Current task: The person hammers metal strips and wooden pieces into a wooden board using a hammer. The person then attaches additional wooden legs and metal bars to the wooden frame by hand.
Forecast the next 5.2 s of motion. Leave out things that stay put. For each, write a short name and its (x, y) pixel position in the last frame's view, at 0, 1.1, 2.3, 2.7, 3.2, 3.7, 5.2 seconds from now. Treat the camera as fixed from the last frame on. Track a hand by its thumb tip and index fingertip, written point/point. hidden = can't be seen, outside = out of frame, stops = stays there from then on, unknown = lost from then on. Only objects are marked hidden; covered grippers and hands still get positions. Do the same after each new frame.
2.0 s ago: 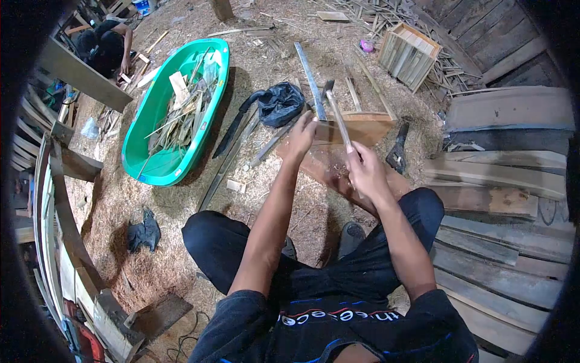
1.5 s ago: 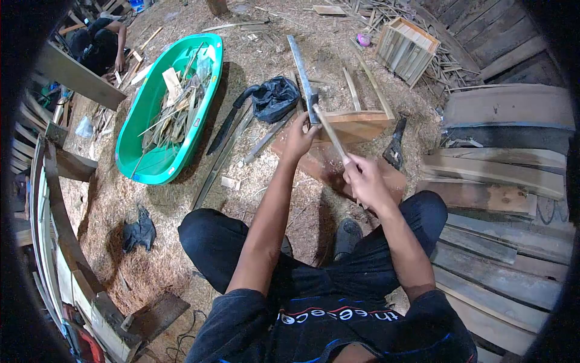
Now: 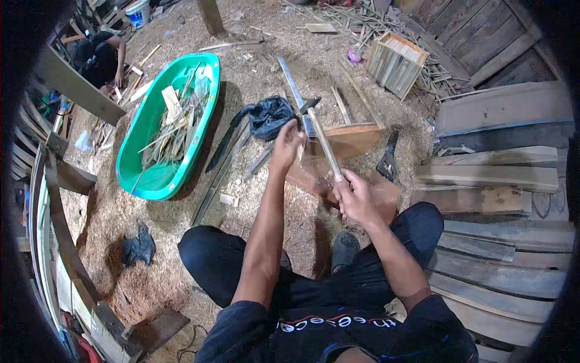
wooden-handled hammer: (326, 147) (326, 130) (329, 159) (327, 149) (327, 158) (327, 162) (329, 154)
left hand: (301, 133)/(296, 121) (285, 95)/(289, 86) (316, 146)/(307, 134) stops
right hand: (339, 179)/(330, 178) (347, 161)/(351, 152) (340, 178)/(341, 165) (339, 174)/(339, 158) (338, 182)/(340, 166) stops

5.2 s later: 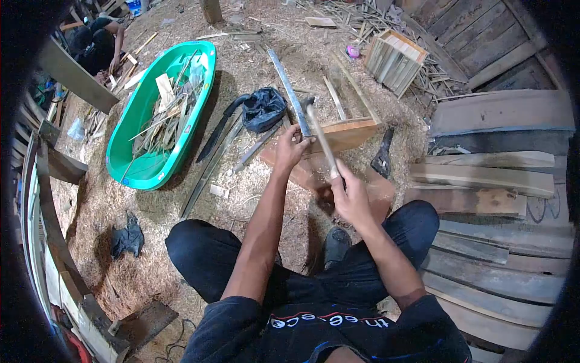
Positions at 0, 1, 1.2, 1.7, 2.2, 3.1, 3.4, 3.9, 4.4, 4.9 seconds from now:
wooden-handled hammer: (324, 145) (324, 157) (333, 138) (332, 139) (328, 148) (353, 135) (349, 141) (347, 142) (352, 140) (352, 140)
wooden frame with four legs: (340, 132) (339, 131) (341, 132) (340, 131) (339, 132) (342, 129) (339, 132) (346, 150) (348, 160) (349, 159)
left hand: (313, 140)/(304, 126) (313, 141)/(304, 126) (312, 141)/(304, 128) (312, 140)/(303, 125) (313, 141)/(305, 125) (304, 105)/(318, 117) (300, 112)/(309, 126) (296, 120)/(313, 141) (298, 115)/(316, 133) (299, 115)/(310, 135)
right hand: (337, 174)/(336, 159) (335, 176)/(336, 164) (338, 171)/(340, 156) (338, 172)/(339, 157) (336, 177)/(334, 166) (345, 154)/(346, 160) (341, 158)/(342, 162) (346, 152)/(339, 158) (353, 149)/(342, 155) (354, 151)/(344, 158)

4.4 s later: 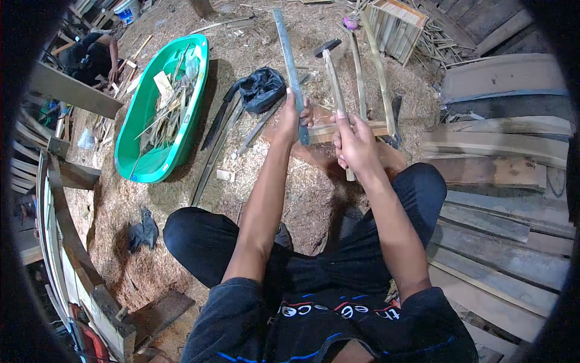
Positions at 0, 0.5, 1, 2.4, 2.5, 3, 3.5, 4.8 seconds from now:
left hand: (286, 88)/(308, 104) (288, 88)/(303, 107) (291, 95)/(310, 111) (289, 90)/(296, 90) (289, 91)/(296, 92) (292, 100)/(302, 100) (291, 94)/(300, 95) (288, 45)/(290, 57)

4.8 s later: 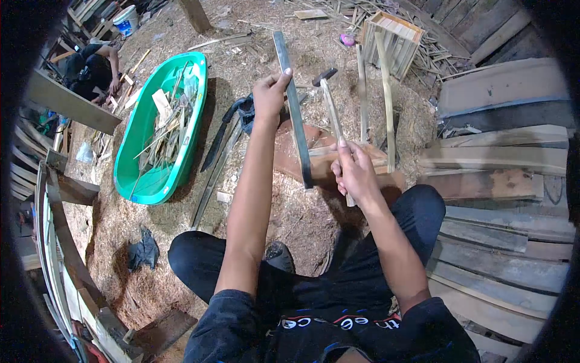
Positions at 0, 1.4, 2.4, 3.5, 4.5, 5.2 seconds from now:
wooden-handled hammer: (338, 132) (335, 135) (345, 127) (348, 128) (338, 122) (328, 123)
wooden frame with four legs: (344, 159) (343, 136) (332, 148) (334, 135) (279, 149) (278, 146)
left hand: (289, 71)/(291, 82) (292, 111)/(306, 128) (276, 115)/(299, 136) (294, 106)/(311, 101) (313, 110)/(314, 109) (313, 109)/(314, 109)
right hand: (341, 141)/(332, 152) (329, 149)/(329, 154) (337, 144)/(338, 145) (339, 142)/(340, 144) (337, 147)/(339, 149) (332, 146)/(335, 152)

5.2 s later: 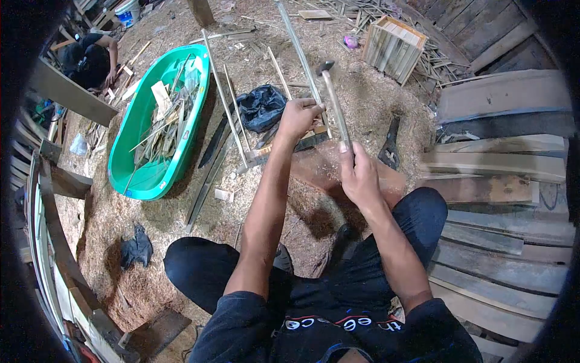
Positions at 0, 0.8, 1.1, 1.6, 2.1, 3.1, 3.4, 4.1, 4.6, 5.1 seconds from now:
wooden-handled hammer: (341, 123) (354, 120) (367, 110) (358, 113) (344, 113) (368, 116) (355, 114) (359, 110) stops
wooden frame with four legs: (285, 143) (271, 139) (297, 117) (318, 130) (306, 128) (305, 137) (305, 136) stops
left hand: (323, 107)/(323, 108) (313, 102)/(311, 102) (293, 83)/(298, 75) (282, 112)/(289, 103) (264, 112)/(271, 106) (257, 117)/(266, 116) (253, 114)/(266, 117) (253, 111)/(264, 117) stops
right hand: (344, 146)/(345, 152) (353, 139)/(347, 152) (363, 128)/(355, 140) (352, 132)/(347, 145) (338, 136)/(339, 145) (352, 125)/(357, 125) (343, 118)/(346, 118) (346, 114)/(344, 119) (352, 116)/(346, 117) (350, 113)/(345, 114)

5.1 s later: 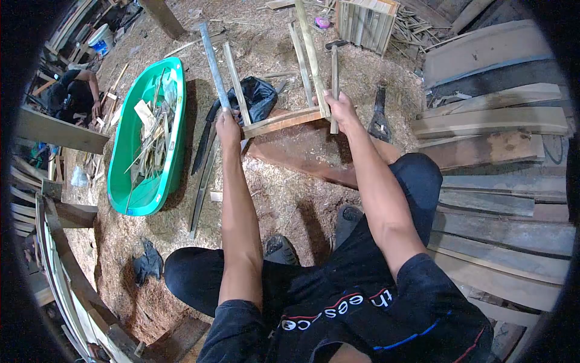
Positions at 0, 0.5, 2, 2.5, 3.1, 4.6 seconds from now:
wooden-handled hammer: (335, 86) (334, 86) (335, 85) (342, 93) (343, 90) (364, 116)
wooden frame with four legs: (282, 120) (281, 121) (281, 114) (288, 116) (291, 118) (323, 101)
left hand: (225, 107)/(238, 112) (226, 107)/(238, 113) (225, 112)/(240, 111) (236, 115)/(251, 116) (240, 111)/(250, 106) (252, 140)/(250, 146)
right hand: (324, 92)/(320, 94) (324, 92)/(319, 94) (323, 92)/(319, 94) (331, 93)/(327, 96) (331, 93)/(332, 94) (347, 128)/(350, 124)

